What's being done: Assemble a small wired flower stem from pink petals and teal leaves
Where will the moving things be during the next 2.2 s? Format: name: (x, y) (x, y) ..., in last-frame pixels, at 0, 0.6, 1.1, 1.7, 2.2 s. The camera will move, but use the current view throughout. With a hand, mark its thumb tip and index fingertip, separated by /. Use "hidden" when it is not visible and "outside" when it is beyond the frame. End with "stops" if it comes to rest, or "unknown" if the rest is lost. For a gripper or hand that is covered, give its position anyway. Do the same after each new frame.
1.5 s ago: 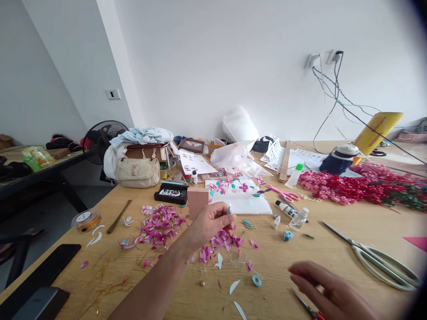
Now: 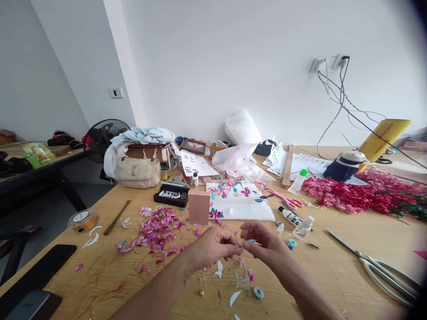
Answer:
small teal leaf: (251, 240) (254, 244) hidden hidden (256, 250)
left hand: (246, 251)/(239, 257) (240, 259)/(238, 261) (242, 269)/(238, 269) (242, 261)/(236, 262) (243, 261)/(235, 262)
right hand: (239, 240)/(242, 238) (243, 252)/(243, 258) (241, 257)/(244, 264) (240, 250)/(243, 257) (243, 253)/(245, 262)

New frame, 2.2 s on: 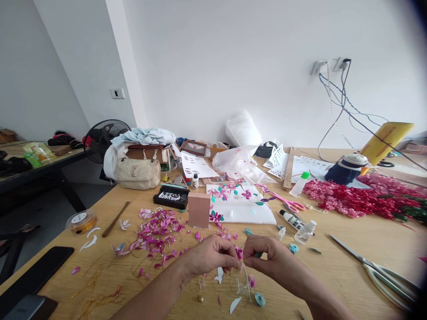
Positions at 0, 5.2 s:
wire stem with pink petals: (244, 268) (258, 265)
left hand: (244, 267)/(235, 268) (244, 219)/(248, 217)
right hand: (244, 258)/(246, 268) (265, 225)/(266, 226)

